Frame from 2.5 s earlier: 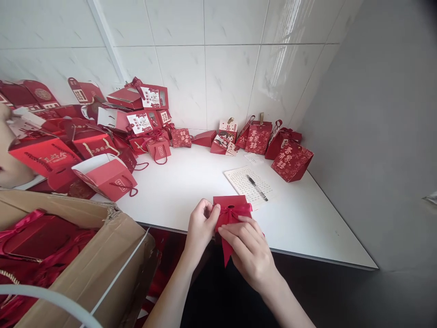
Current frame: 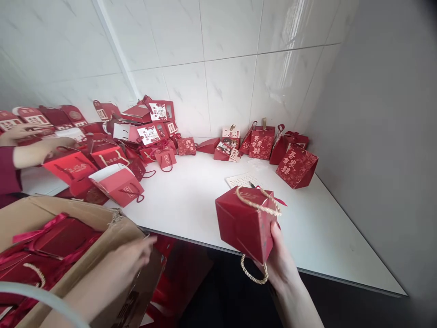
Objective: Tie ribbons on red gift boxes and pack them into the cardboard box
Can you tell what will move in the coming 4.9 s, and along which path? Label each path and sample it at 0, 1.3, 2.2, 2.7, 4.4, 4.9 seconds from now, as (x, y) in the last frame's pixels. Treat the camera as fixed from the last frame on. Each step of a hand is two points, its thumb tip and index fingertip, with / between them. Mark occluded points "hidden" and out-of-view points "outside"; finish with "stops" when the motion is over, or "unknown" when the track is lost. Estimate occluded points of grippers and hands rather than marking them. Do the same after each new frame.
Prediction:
red gift box with satin bow and gold rope handles: (246, 223) hidden (158, 228) (83, 204) (62, 260) (70, 251)
left hand: (150, 253)/(159, 244) outside (142, 197)/(155, 216) (52, 188)/(86, 202) (62, 280)/(36, 257) (81, 260)/(70, 246)

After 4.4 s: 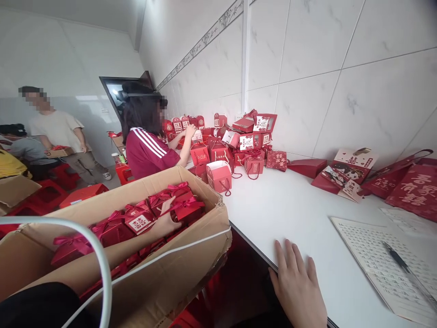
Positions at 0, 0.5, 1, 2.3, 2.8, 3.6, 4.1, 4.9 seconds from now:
black pen: (408, 272) (408, 272) (408, 272) outside outside outside outside outside
left hand: (184, 220)/(178, 198) (192, 213)/(188, 201) (221, 181)/(219, 173) (356, 234)/(354, 221) (356, 234)/(354, 222) (356, 234)/(354, 222) (353, 232)/(353, 222) (351, 225)/(355, 219)
right hand: (278, 264)/(277, 242) (280, 265)/(277, 243) (329, 265)/(320, 255) (418, 254)/(408, 267) (400, 264)/(432, 293) (407, 268)/(434, 293) (420, 263)/(412, 258) outside

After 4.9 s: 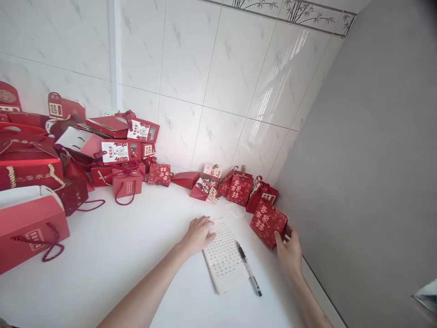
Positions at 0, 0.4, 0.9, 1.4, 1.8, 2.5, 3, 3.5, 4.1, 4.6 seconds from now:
red floral gift bag with gold characters: (268, 224) (229, 238) (222, 250) (217, 295) (190, 241) (223, 240) (231, 258) (238, 278) (240, 279) (266, 246)
notebook with handwriting: (225, 255) (225, 255) (225, 255) (222, 252) (220, 250) (248, 243) (242, 236) (233, 224) stops
left hand: (214, 234)/(215, 226) (223, 218)/(222, 208) (224, 217)/(219, 213) (225, 234)/(221, 237) (200, 197)/(197, 200) (215, 221)/(225, 208) (233, 241)/(243, 220) (242, 248)/(249, 230) (242, 252)/(250, 233) (249, 261)/(239, 219)
right hand: (276, 230)/(282, 224) (245, 243)/(245, 228) (241, 250)/(237, 232) (238, 261)/(224, 247) (225, 268)/(223, 248) (265, 243)/(255, 231) (260, 244)/(255, 232) (253, 250)/(248, 253) (254, 252)/(249, 255) (295, 236)/(291, 238)

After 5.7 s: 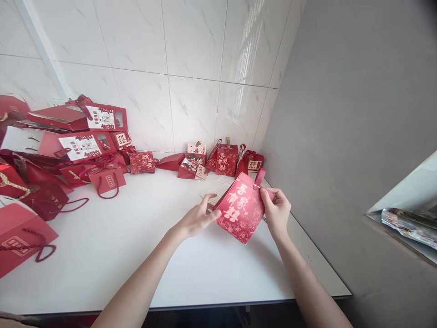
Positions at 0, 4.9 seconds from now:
red floral gift bag with gold characters: (240, 209) outside

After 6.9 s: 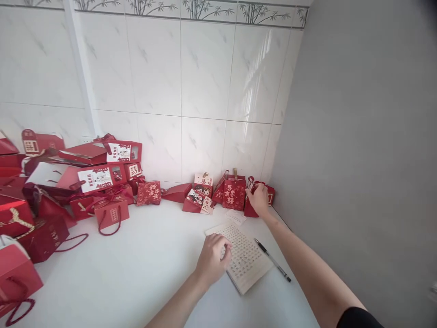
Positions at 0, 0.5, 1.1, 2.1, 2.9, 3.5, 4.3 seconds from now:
red window gift bag with white cartoon card: (251, 202) (251, 204) (220, 295) (229, 297) (227, 296) (228, 298) (228, 301)
left hand: (226, 247)/(230, 250) (214, 228)/(215, 225) (223, 245)/(208, 244) (231, 258)/(245, 243) (236, 252)/(246, 251) (227, 262)/(246, 250) (236, 258)/(248, 252)
right hand: (248, 189)/(252, 187) (272, 202)/(273, 203) (248, 257)/(242, 255) (255, 268)/(239, 258) (256, 269)/(240, 259) (256, 267)/(241, 261) (245, 262)/(245, 257)

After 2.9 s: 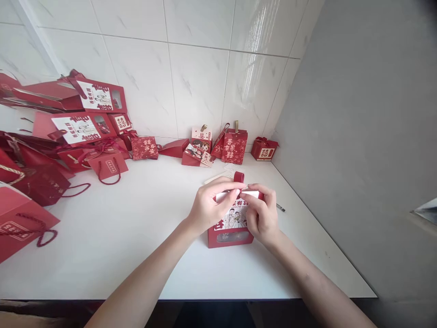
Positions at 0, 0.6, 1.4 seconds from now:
left hand: (238, 190)/(248, 188) (228, 198)/(247, 188) (237, 194)/(250, 189)
right hand: (254, 205)/(241, 196) (254, 203)/(241, 198) (245, 199)/(246, 194)

